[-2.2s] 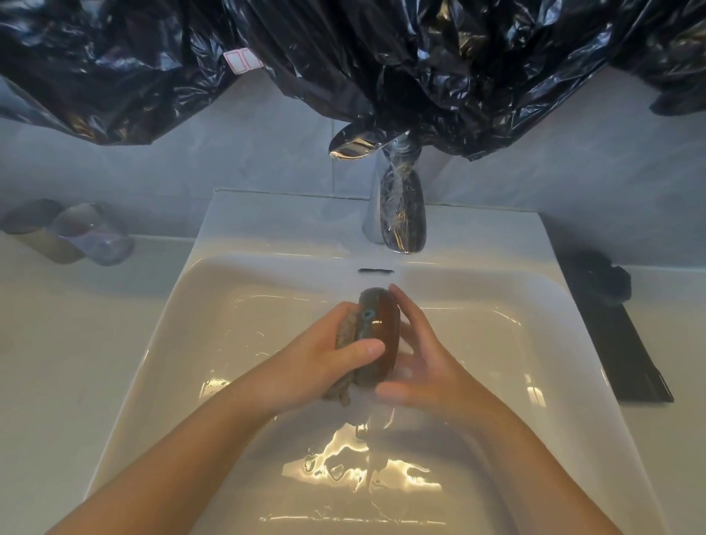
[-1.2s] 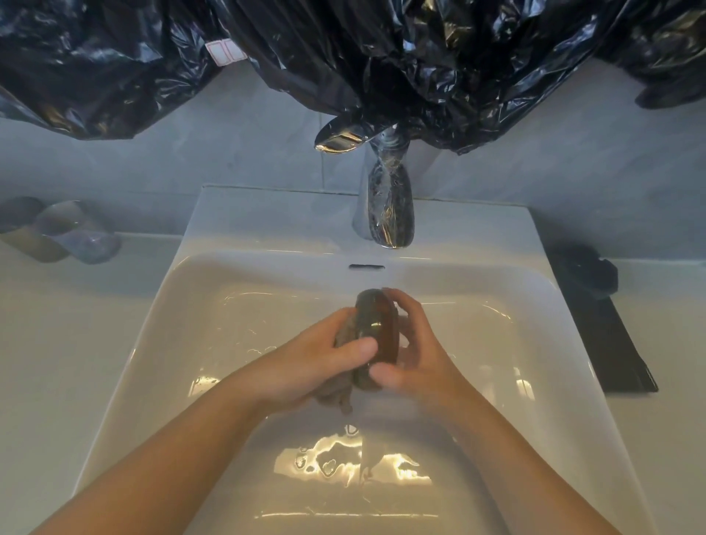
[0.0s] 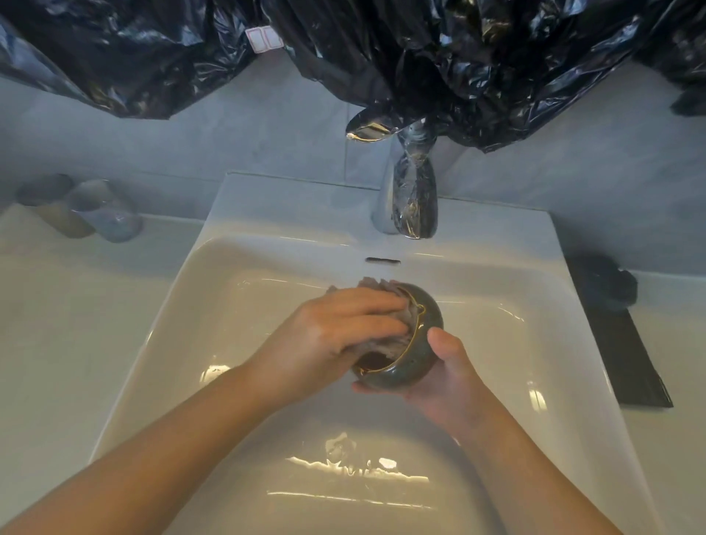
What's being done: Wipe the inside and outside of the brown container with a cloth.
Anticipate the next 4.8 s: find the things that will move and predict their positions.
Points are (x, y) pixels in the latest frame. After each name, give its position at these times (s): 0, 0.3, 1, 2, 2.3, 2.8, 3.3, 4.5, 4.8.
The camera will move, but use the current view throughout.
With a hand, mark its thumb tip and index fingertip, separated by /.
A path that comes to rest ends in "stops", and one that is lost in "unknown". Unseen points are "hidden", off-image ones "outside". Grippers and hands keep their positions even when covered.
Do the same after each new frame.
brown ceramic container: (399, 335) (402, 332) (388, 332) (408, 326) (413, 324) (413, 324) (403, 347) (382, 330) (389, 336)
gray-brown cloth: (384, 320) (388, 330) (374, 325) (383, 340) (389, 338) (393, 337) (390, 343) (344, 360) (350, 350)
left hand: (393, 324)/(400, 326) (379, 336)/(401, 318) (369, 318)/(365, 297) (363, 338)/(407, 332) (374, 338)/(407, 325) (371, 330)/(388, 341) (376, 334)/(383, 344) (365, 313)/(391, 332) (390, 354)/(385, 334)
right hand: (406, 329)/(364, 298) (402, 330)/(378, 290) (374, 356)/(388, 280) (399, 342)/(402, 277) (406, 335)/(402, 274) (409, 339)/(400, 276) (427, 312)/(360, 322) (356, 395)/(376, 282) (405, 316)/(377, 289)

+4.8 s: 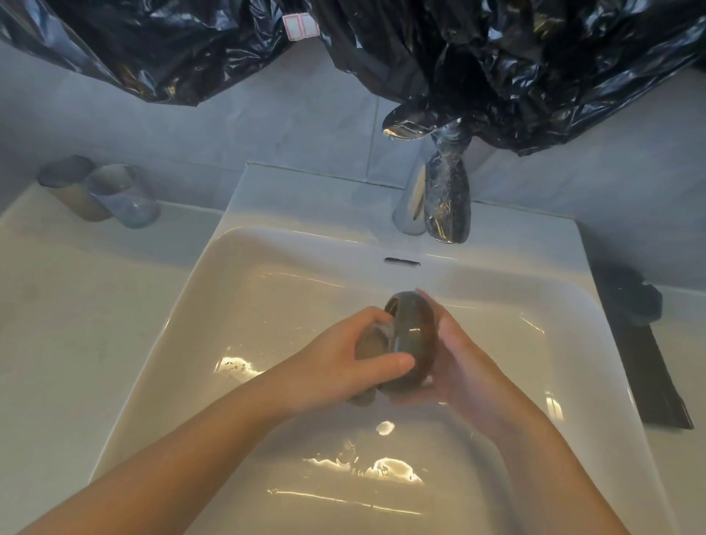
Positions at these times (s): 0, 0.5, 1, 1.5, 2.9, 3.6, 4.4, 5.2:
brown ceramic container: (410, 341) (407, 341) (408, 354) (401, 344) (423, 332) (397, 366) (390, 336) (385, 315)
gray-brown cloth: (370, 353) (366, 381) (377, 386) (363, 361) (357, 335) (337, 346) (333, 329) (322, 310)
left hand: (412, 359)/(405, 338) (390, 321)/(399, 347) (393, 322)/(404, 332) (361, 300)/(395, 324) (336, 283)/(359, 294) (378, 329)/(374, 331) (373, 298)/(370, 304) (364, 288)/(363, 294)
right hand: (432, 323)/(398, 291) (386, 392)/(402, 295) (409, 345)/(378, 317) (381, 409)/(400, 295) (452, 307)/(437, 290) (413, 312)/(403, 295) (413, 314)/(404, 305) (400, 331)/(406, 288)

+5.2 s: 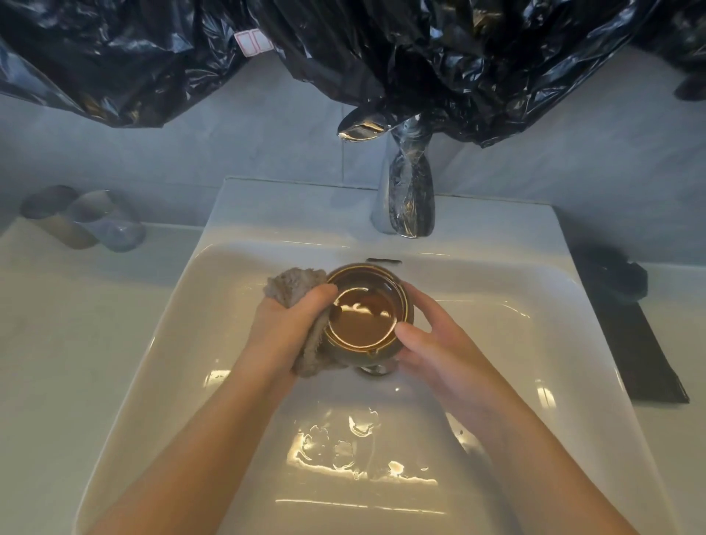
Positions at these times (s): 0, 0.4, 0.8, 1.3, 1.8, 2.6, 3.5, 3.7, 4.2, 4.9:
brown ceramic container: (365, 314) (354, 394) (363, 318) (369, 360) (381, 304) (373, 311) (360, 318) (374, 327) (369, 351) (396, 325)
gray-brown cloth: (302, 314) (315, 338) (302, 324) (317, 322) (318, 317) (312, 320) (305, 308) (321, 321) (329, 343) (349, 302)
left hand: (342, 289)/(343, 295) (367, 338)/(366, 342) (336, 292)/(337, 297) (369, 316)/(374, 324) (351, 283)/(357, 291) (345, 291)/(346, 301) (343, 289)/(338, 295) (356, 302)/(350, 305) (376, 307)/(365, 323) (368, 304)/(369, 266)
right hand: (379, 328)/(386, 286) (381, 363)/(358, 334) (388, 327)/(387, 288) (405, 335)/(378, 302) (406, 313)/(402, 274) (398, 317)/(395, 280) (341, 382)/(386, 264) (339, 373)/(394, 272) (348, 405)/(371, 283) (418, 325)/(358, 300)

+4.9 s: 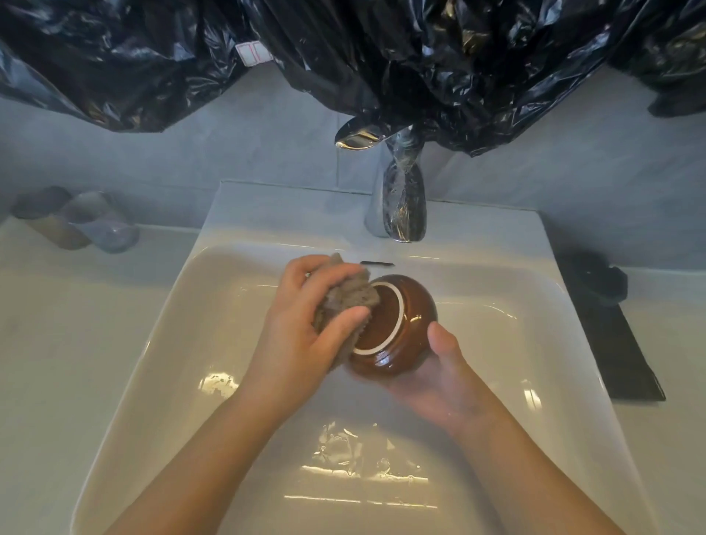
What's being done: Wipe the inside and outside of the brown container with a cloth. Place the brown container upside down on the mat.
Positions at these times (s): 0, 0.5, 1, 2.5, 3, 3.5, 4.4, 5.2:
brown ceramic container: (389, 327) (408, 314) (401, 316) (270, 393) (247, 390) (614, 384) (665, 334) (680, 342)
gray-brown cloth: (345, 303) (378, 318) (379, 316) (72, 382) (105, 409) (60, 455) hidden hidden
left hand: (362, 306)/(363, 269) (358, 327)/(384, 297) (355, 328)/(388, 301) (92, 370)/(97, 327) (120, 377)/(111, 342) (413, 358)/(435, 345) (607, 323)/(595, 313) (605, 381)/(611, 351)
right hand: (410, 326)/(352, 302) (418, 304)/(361, 295) (406, 310)/(358, 303) (279, 415)/(326, 305) (269, 417)/(310, 313) (503, 409)/(546, 303) (581, 364)/(598, 308) (634, 316)/(627, 276)

